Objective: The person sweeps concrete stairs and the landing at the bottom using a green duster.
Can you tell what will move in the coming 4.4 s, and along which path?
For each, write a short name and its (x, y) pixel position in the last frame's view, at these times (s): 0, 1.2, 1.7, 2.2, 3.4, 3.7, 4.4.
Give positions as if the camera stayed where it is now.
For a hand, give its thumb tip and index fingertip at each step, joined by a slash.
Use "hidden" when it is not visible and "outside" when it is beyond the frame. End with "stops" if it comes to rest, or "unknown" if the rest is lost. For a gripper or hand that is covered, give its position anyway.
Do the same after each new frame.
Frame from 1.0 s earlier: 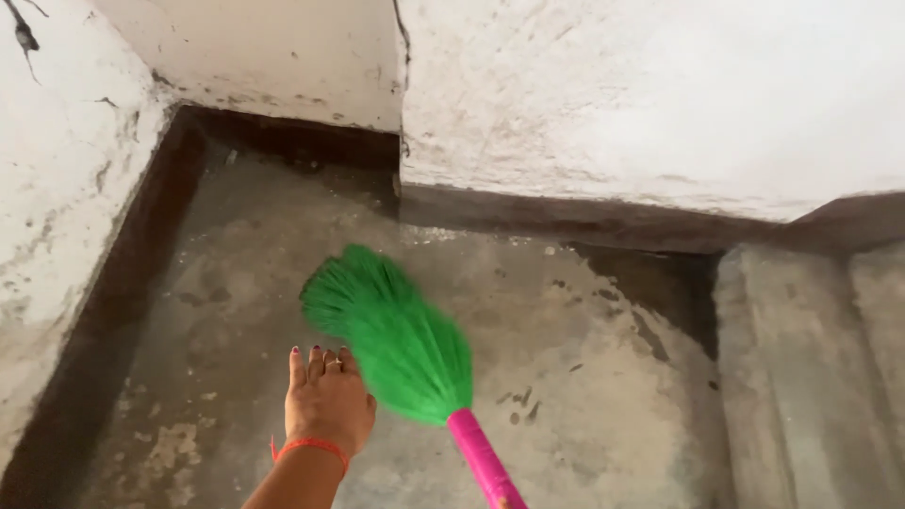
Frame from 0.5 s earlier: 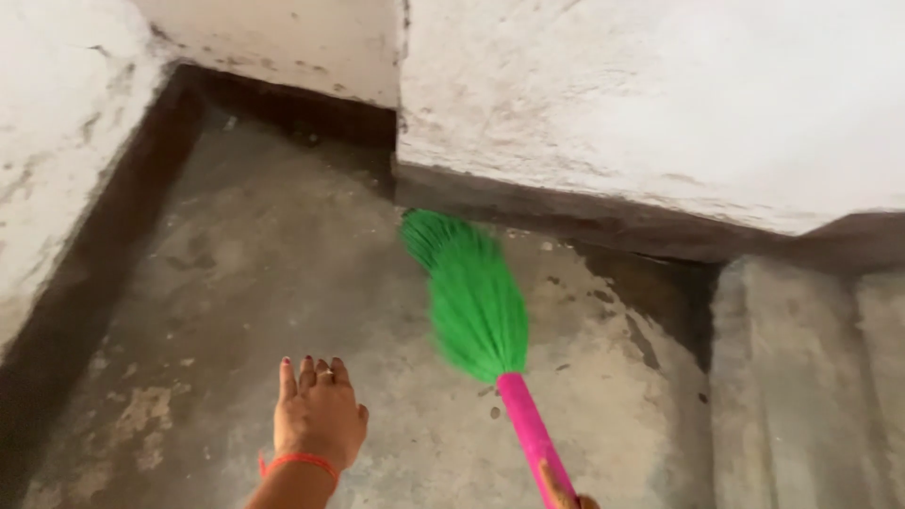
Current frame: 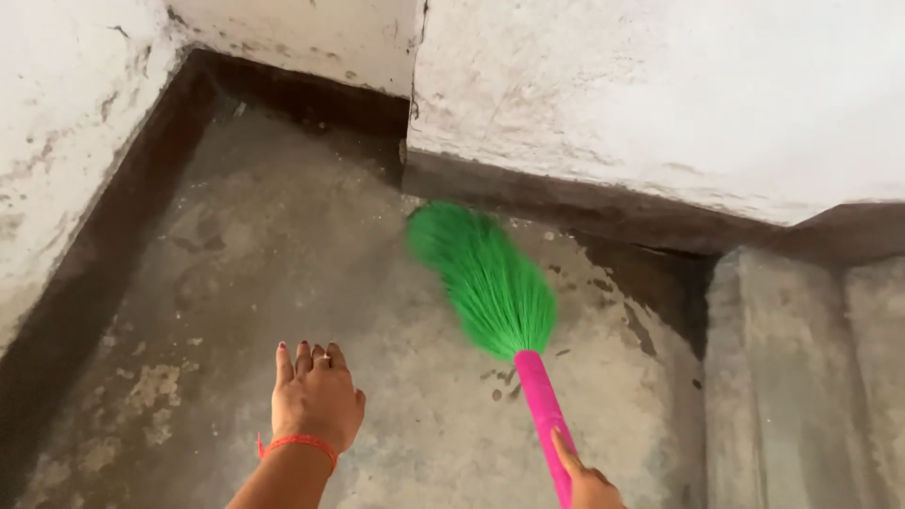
green duster with pink handle: (520, 344) (470, 419) (516, 406) (579, 438) outside outside outside
left hand: (356, 393)/(330, 345) (407, 478)/(368, 427) (414, 497)/(371, 446) outside/(390, 469) outside outside outside
right hand: (575, 484)/(563, 435) outside/(511, 481) outside/(553, 476) outside/(609, 505) outside outside outside

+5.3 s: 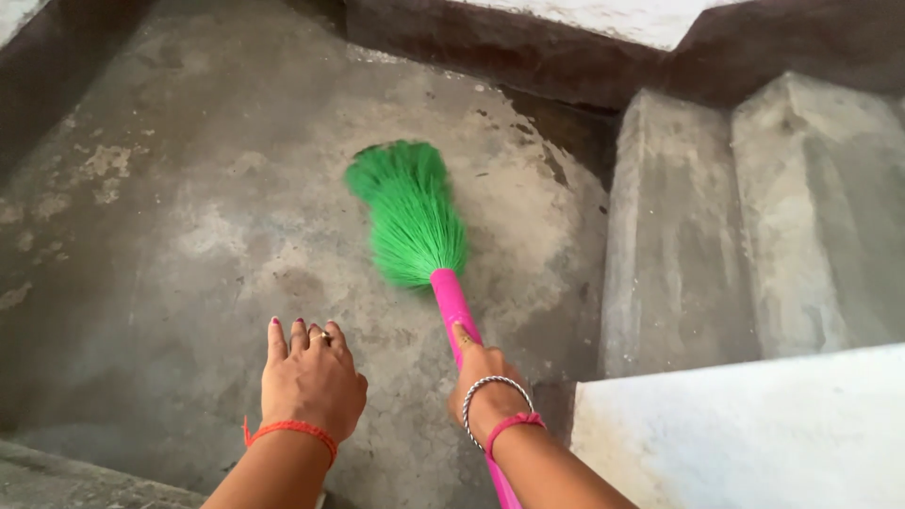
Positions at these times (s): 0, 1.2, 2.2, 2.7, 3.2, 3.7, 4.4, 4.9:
green duster with pink handle: (443, 276) (443, 297) (463, 307) (456, 339) (465, 356) (477, 365) (468, 391) (503, 385)
left hand: (355, 374)/(326, 322) (360, 403)/(334, 348) (369, 452)/(335, 394) (384, 471)/(350, 413) (381, 487)/(350, 428) (384, 497)/(353, 436) outside/(361, 455) outside/(361, 461)
right hand: (471, 393)/(459, 321) (472, 426)/(462, 345) (489, 412)/(482, 338) (494, 469)/(481, 379) (490, 493)/(483, 400) (500, 503)/(496, 410) outside/(491, 439) outside/(522, 428)

